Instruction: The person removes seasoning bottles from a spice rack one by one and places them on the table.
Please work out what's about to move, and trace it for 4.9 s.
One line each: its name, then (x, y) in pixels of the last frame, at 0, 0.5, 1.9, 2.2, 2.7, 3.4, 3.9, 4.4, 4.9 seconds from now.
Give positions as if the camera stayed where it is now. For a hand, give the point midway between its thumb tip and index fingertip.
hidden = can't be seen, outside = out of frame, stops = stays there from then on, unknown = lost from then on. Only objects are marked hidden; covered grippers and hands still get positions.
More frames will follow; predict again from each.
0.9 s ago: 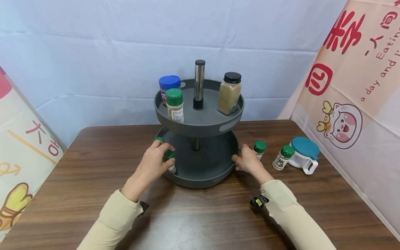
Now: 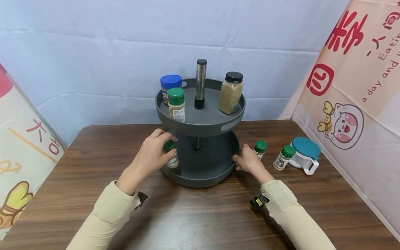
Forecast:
small green-capped spice bottle: (171, 154) (161, 154) (139, 153) stops
left hand: (180, 145) (171, 144) (147, 143) (146, 143) (146, 143) (147, 142) (160, 142) (171, 142) (171, 143)

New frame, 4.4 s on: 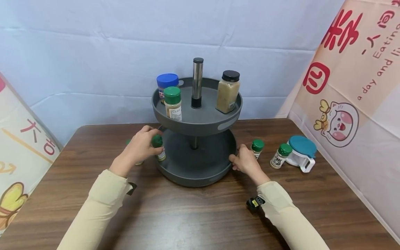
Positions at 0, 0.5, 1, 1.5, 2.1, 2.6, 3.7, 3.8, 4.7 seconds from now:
small green-capped spice bottle: (159, 149) (160, 149) (160, 149) (158, 146) (157, 143) (150, 143) (131, 160) (130, 161) (113, 156)
left hand: (168, 142) (168, 142) (168, 142) (166, 139) (165, 137) (158, 137) (138, 153) (136, 154) (121, 149)

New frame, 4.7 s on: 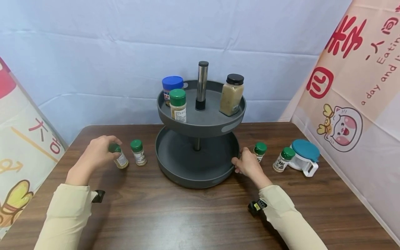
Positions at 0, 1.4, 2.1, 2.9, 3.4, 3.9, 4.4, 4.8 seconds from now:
left hand: (126, 149) (127, 147) (129, 147) (130, 150) (137, 153) (149, 158) (157, 156) (160, 153)
right hand: (242, 155) (242, 153) (240, 155) (244, 164) (246, 158) (249, 149) (243, 138) (240, 130)

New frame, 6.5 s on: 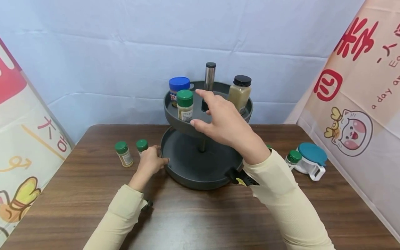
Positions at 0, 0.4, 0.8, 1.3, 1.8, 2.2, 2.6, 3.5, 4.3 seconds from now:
green-capped bottle of pale powder: (185, 106) (185, 106) (184, 106) (185, 107) (186, 107) (191, 105) (194, 101) (214, 97) hidden
right hand: (199, 107) (190, 96) (179, 97) (182, 101) (183, 101) (187, 94) (191, 88) (214, 82) unknown

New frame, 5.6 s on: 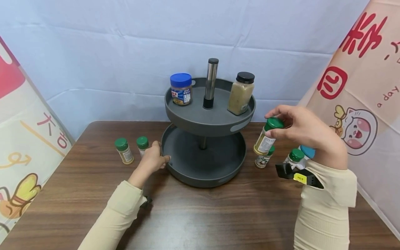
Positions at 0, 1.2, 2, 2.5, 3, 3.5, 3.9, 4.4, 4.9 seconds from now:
green-capped bottle of pale powder: (268, 137) (257, 154) (253, 159) stops
right hand: (270, 127) (261, 146) (257, 152) (256, 152) (256, 152) (257, 148) (257, 146) (258, 137) (259, 121)

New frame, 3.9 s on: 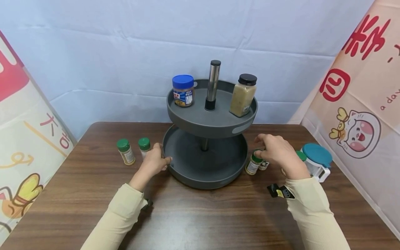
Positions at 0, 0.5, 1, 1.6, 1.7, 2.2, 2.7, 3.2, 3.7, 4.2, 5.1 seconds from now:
square black-lidded spice jar: (243, 95) (243, 95) (243, 95) (243, 95) (243, 95) (243, 95) (243, 95) (243, 96) (243, 97) (243, 96) (254, 87)
right hand: (259, 148) (260, 139) (261, 123) (264, 108) (265, 105) (262, 86) (248, 81) (244, 84) (244, 86) (243, 84) (258, 74)

